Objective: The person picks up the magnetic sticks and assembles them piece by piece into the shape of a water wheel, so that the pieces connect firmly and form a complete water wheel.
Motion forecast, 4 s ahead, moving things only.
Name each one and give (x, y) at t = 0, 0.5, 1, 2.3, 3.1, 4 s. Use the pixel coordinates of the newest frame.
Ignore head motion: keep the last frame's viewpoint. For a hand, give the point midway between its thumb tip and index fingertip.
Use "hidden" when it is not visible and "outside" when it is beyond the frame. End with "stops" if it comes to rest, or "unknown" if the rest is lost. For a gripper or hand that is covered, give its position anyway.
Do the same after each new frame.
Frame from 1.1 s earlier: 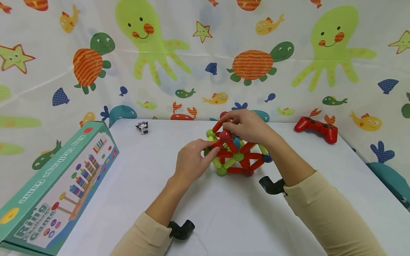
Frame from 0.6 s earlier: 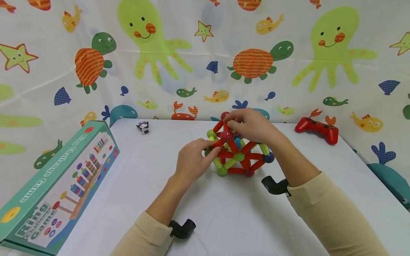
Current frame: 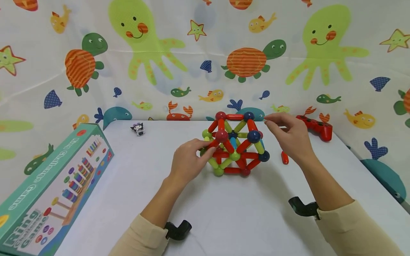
short red magnetic stick: (284, 157) (284, 157) (285, 154) (263, 128) (239, 129) (238, 134)
right hand: (263, 120) (279, 141) (277, 156) (258, 128) (235, 130) (232, 136)

